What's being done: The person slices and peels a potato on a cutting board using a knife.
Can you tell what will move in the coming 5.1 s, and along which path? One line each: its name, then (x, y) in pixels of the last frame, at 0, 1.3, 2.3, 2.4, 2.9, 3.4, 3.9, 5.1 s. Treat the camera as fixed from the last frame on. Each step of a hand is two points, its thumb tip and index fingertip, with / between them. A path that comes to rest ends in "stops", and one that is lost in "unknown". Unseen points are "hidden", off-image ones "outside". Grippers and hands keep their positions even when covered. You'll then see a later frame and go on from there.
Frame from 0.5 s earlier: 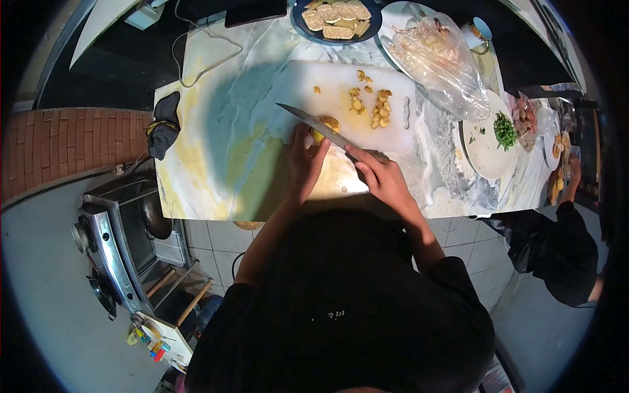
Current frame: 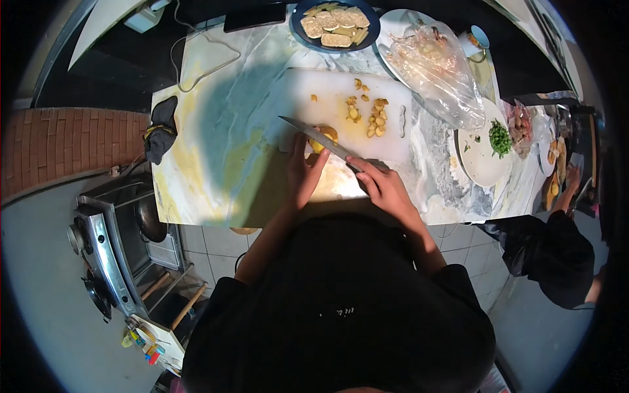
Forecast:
kitchen knife with dark handle: (333, 147) (324, 139) (331, 122) (338, 117) (348, 123) (342, 131) (344, 140) (349, 132)
left hand: (327, 150)/(314, 132) (327, 149)/(312, 133) (326, 148)/(314, 132) (330, 148)/(314, 130) (282, 366)/(315, 361) outside outside outside
right hand: (359, 176)/(350, 157) (351, 169)/(342, 152) (342, 144)/(337, 130) (349, 141)/(348, 124) (354, 149)/(362, 126) (345, 158)/(349, 135) (348, 164)/(351, 145) (353, 159)/(357, 140)

